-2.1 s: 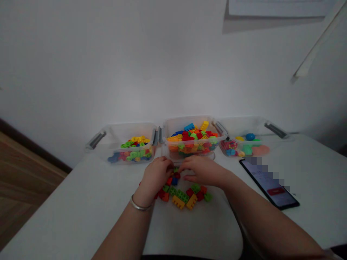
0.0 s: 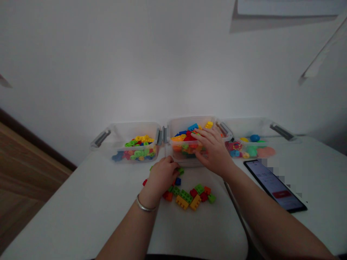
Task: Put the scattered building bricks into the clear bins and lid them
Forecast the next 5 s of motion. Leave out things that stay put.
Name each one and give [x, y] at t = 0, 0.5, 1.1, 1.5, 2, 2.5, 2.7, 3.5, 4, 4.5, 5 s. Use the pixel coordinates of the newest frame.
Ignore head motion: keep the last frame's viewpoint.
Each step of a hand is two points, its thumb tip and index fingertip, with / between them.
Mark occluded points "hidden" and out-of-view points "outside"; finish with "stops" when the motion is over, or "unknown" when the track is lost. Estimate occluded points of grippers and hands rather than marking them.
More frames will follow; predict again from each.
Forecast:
small green brick: [181, 172] [181, 172] [186, 172] [186, 164] [210, 133] hidden hidden hidden hidden hidden hidden
left hand: [177, 172]/[178, 170] [173, 165]/[176, 165] [174, 166]/[175, 167] [175, 165]/[175, 167] [176, 165]/[175, 167] stops
right hand: [196, 149]/[190, 136] [187, 176]/[180, 170] [185, 177]/[184, 174] [186, 167]/[185, 163] [213, 132]/[215, 129] [204, 141]/[205, 143] [201, 144]/[203, 141] [191, 146]/[195, 145] [196, 144]/[198, 138] [206, 145]/[205, 138] [202, 173]/[197, 171]

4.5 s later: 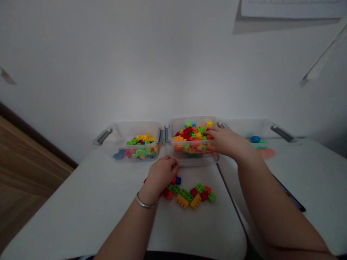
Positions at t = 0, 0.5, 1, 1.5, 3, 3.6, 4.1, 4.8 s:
square green brick: [200, 188] [200, 188] [199, 187] [206, 145] hidden hidden hidden hidden
small dark blue brick: [178, 181] [178, 181] [178, 181] [178, 181] [178, 181] [181, 180] [187, 177] [187, 181]
left hand: [177, 165]/[177, 167] [178, 166]/[177, 168] [178, 165]/[177, 166] [178, 166]/[177, 167] [171, 162]/[172, 164] [165, 160]/[162, 163] [171, 167]/[168, 169] [169, 170]/[171, 171]
right hand: [207, 145]/[206, 138] [203, 173]/[198, 170] [200, 180]/[196, 182] [213, 143]/[210, 144] [186, 182]/[180, 179] [186, 180]/[182, 179] [191, 178]/[188, 174] [191, 183]/[185, 181]

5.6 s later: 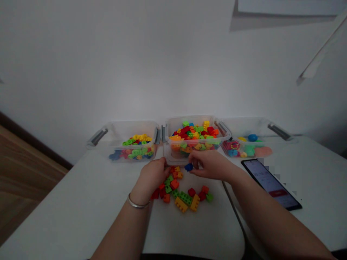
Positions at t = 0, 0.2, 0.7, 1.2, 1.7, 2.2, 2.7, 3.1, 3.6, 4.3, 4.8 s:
small dark blue brick: [189, 167] [205, 141] [208, 133] hidden hidden hidden hidden hidden hidden hidden hidden
small yellow brick: [179, 175] [179, 175] [179, 175] [179, 175] [179, 175] [181, 175] [187, 176] [189, 165] hidden hidden hidden
right hand: [194, 170]/[191, 165] [204, 145]/[207, 142] [208, 136]/[212, 133] [211, 136]/[211, 132] [181, 179]/[179, 177] [184, 176]/[184, 171] [190, 179]/[188, 176] [192, 167]/[188, 163] [212, 136]/[209, 130] [191, 158]/[188, 158] [181, 175]/[176, 170]

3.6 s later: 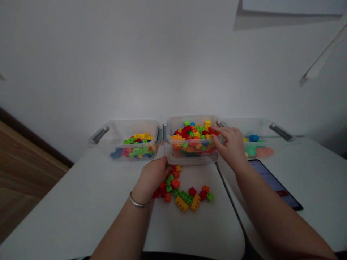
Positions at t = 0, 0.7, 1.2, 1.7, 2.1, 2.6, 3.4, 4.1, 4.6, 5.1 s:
small yellow brick: [178, 168] [178, 168] [178, 169] [184, 172] [185, 168] [212, 132] hidden hidden hidden hidden
small orange brick: [173, 170] [173, 170] [173, 170] [173, 170] [173, 170] [173, 170] [173, 170] [173, 170] [183, 169] [183, 170]
right hand: [213, 135]/[210, 130] [192, 158]/[189, 158] [182, 174]/[177, 169] [186, 173]/[183, 169] [187, 169]/[184, 166] [213, 135]/[217, 139] [202, 150]/[197, 147] [189, 170]/[179, 166] [188, 171]/[186, 173] [187, 171]/[183, 168]

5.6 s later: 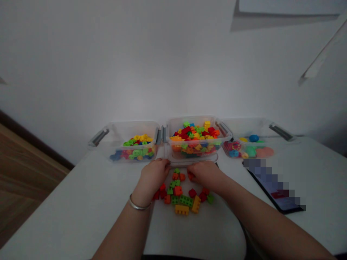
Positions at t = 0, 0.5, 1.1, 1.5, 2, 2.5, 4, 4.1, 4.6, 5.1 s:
small orange brick: [191, 176] [205, 145] hidden hidden hidden hidden hidden hidden hidden hidden
right hand: [193, 175]/[193, 176] [203, 146]/[202, 142] [209, 136]/[208, 138] [200, 142]/[202, 141] [201, 144]/[197, 140] [184, 180]/[182, 177] [207, 140]/[203, 140] [206, 141]/[203, 140] [194, 157]/[189, 156] [183, 177]/[174, 172]

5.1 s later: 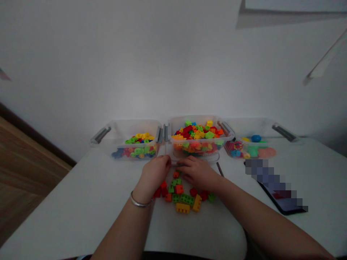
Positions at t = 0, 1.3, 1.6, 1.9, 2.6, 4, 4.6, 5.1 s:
small green brick: [178, 170] [203, 144] [215, 133] hidden hidden hidden hidden hidden
small orange brick: [176, 175] [176, 173] [176, 172] [176, 173] [176, 172] [205, 143] hidden hidden
left hand: [168, 165]/[169, 165] [173, 172]/[174, 172] [173, 172]/[174, 171] [173, 172]/[174, 172] [174, 172]/[174, 172] [182, 157]/[181, 156] [164, 158]/[161, 162] unknown
right hand: [184, 176]/[175, 171] [205, 147]/[201, 141] [215, 136]/[213, 129] [214, 137]/[211, 136] [209, 143]/[204, 135] [203, 146]/[204, 142] [210, 139]/[209, 139] [207, 143]/[205, 139]

